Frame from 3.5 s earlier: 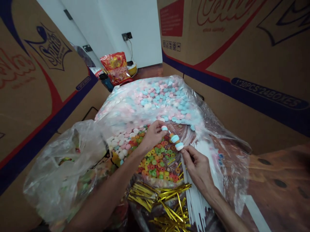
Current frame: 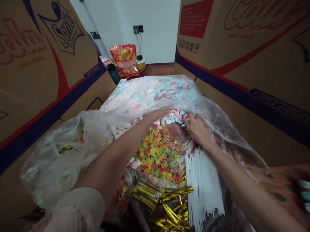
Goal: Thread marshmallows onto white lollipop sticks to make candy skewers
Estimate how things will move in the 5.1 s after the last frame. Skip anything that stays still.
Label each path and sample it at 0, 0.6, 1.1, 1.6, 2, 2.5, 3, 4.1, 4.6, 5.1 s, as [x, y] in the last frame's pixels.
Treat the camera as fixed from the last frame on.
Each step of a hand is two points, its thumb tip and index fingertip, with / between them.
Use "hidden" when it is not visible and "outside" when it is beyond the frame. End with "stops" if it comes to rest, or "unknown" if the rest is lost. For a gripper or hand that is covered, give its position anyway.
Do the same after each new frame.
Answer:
white lollipop stick: hidden hidden hidden [205, 173] [205, 175] [194, 155] [192, 159] [185, 160] [183, 160] [200, 157]
pink and blue marshmallow: hidden hidden hidden hidden hidden [179, 144] [186, 149] [178, 146] [179, 147] [199, 151]
right hand: [185, 119]/[187, 114] [183, 134]/[181, 127] [195, 179]/[196, 181] [205, 174]/[201, 175] [205, 176]/[201, 178] [192, 155]/[188, 155] [189, 153]/[189, 151] [188, 165]/[182, 164] [183, 159]/[184, 171] [198, 153]/[197, 160]

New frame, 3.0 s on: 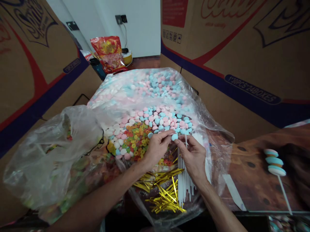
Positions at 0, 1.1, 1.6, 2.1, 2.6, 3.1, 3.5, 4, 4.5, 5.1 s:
white lollipop stick: [180, 144] [174, 146] [172, 146] [187, 142] [193, 150] [194, 154] [190, 156] [184, 158] [192, 157] [190, 160]
pink and blue marshmallow: [174, 137] [168, 134] [168, 136] [185, 136] [190, 143] [191, 147] [188, 148] [180, 150] [188, 150] [185, 152]
left hand: [173, 135]/[177, 132] [168, 137]/[169, 130] [167, 138]/[171, 131] [171, 136]/[175, 129] [177, 140]/[179, 140] [176, 145]/[177, 148] [173, 160]/[173, 162] [169, 141]/[169, 141] [177, 151]/[177, 156] [175, 142]/[174, 143]
right hand: [177, 139]/[178, 138] [176, 150]/[171, 150] [172, 145]/[173, 155] [185, 138]/[184, 144] [194, 152]/[190, 152] [197, 157]/[192, 156] [193, 158]/[188, 157] [188, 162]/[183, 158] [195, 161]/[191, 159] [194, 164]/[189, 162]

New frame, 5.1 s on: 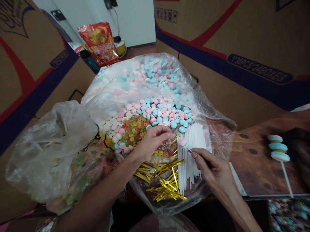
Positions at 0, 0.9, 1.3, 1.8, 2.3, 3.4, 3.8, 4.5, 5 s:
white lollipop stick: [189, 150] [175, 143] [180, 153] [183, 152] [184, 154] [179, 166] [181, 161] [173, 153] [168, 147]
pink and blue marshmallow: [184, 142] [178, 149] [178, 149] [181, 149] [182, 150] [177, 163] [178, 158] [169, 149] [165, 143]
orange gummy ring: [172, 136] [173, 144] [173, 145] [177, 145] [177, 147] [171, 160] [173, 154] [166, 146] [177, 140]
blue and white marshmallow: hidden hidden [163, 149] [163, 149] [164, 151] [163, 150] [159, 142] [161, 139] [161, 136]
left hand: [173, 134]/[172, 135] [176, 141]/[176, 145] [145, 131]/[153, 131] [148, 126]/[151, 127] [160, 147]/[165, 148] [164, 152]/[169, 147] [159, 144]/[160, 138] [160, 143]/[163, 136] [159, 140]/[162, 133]
right hand: [193, 154]/[189, 152] [179, 153]/[180, 164] [180, 154]/[182, 163] [184, 154]/[183, 160] [185, 155]/[184, 161] [180, 167]/[180, 174] [182, 164]/[180, 167] [174, 153]/[176, 163] [167, 147]/[167, 156]

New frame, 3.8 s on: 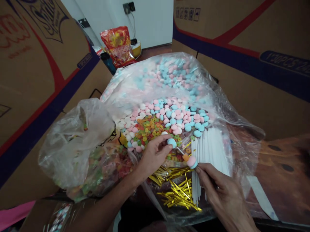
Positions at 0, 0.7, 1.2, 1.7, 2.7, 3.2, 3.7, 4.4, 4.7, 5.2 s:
white lollipop stick: [195, 166] [187, 156] [181, 149] [211, 148] [206, 151] [206, 152] [194, 158] [188, 166] [198, 155] [202, 157]
pink and blue marshmallow: [192, 162] [183, 152] [178, 145] [208, 143] [202, 144] [202, 145] [190, 151] [184, 162] [196, 151] [200, 152]
orange gummy ring: [186, 157] [179, 149] [192, 144] [205, 139] [199, 140] [199, 140] [186, 147] [190, 147] [192, 147] [197, 148]
blue and white marshmallow: [171, 143] [173, 141] [174, 137] [202, 134] [196, 135] [196, 135] [181, 142] [181, 154] [189, 143] [193, 143]
yellow gummy ring: hidden hidden hidden hidden hidden hidden [176, 134] [178, 151] [187, 138] [191, 138]
left hand: [171, 145]/[173, 139] [172, 145]/[176, 138] [172, 142]/[176, 134] [183, 129]/[188, 122] [177, 141]/[180, 143] [175, 141]/[179, 143] [177, 134]/[176, 132] [184, 150]/[180, 150] [177, 128]/[180, 130] [170, 129]/[173, 126]
right hand: [197, 169]/[193, 172] [189, 157]/[189, 168] [181, 149]/[180, 159] [211, 149]/[210, 160] [210, 156]/[206, 161] [210, 156]/[206, 161] [200, 163]/[196, 162] [191, 167]/[188, 173] [200, 157]/[197, 163] [203, 158]/[200, 163]

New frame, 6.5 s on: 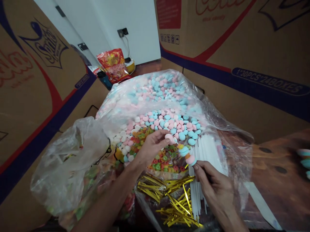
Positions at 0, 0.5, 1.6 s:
white lollipop stick: [194, 165] [190, 164] [180, 160]
pink and blue marshmallow: [191, 160] [187, 160] [177, 155]
orange gummy ring: [187, 156] [183, 155] [175, 151]
blue and white marshmallow: [184, 151] [180, 151] [174, 148]
right hand: [196, 166]/[193, 172] [190, 166]/[188, 170] [179, 159]/[179, 168]

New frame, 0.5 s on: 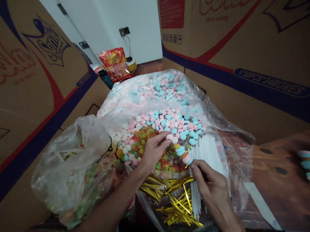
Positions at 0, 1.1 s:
white lollipop stick: [191, 164] [181, 160]
pink and blue marshmallow: [187, 159] [178, 155]
orange gummy ring: [184, 155] [176, 151]
blue and white marshmallow: [181, 151] [175, 148]
right hand: [191, 165]/[189, 169] [180, 159]/[179, 168]

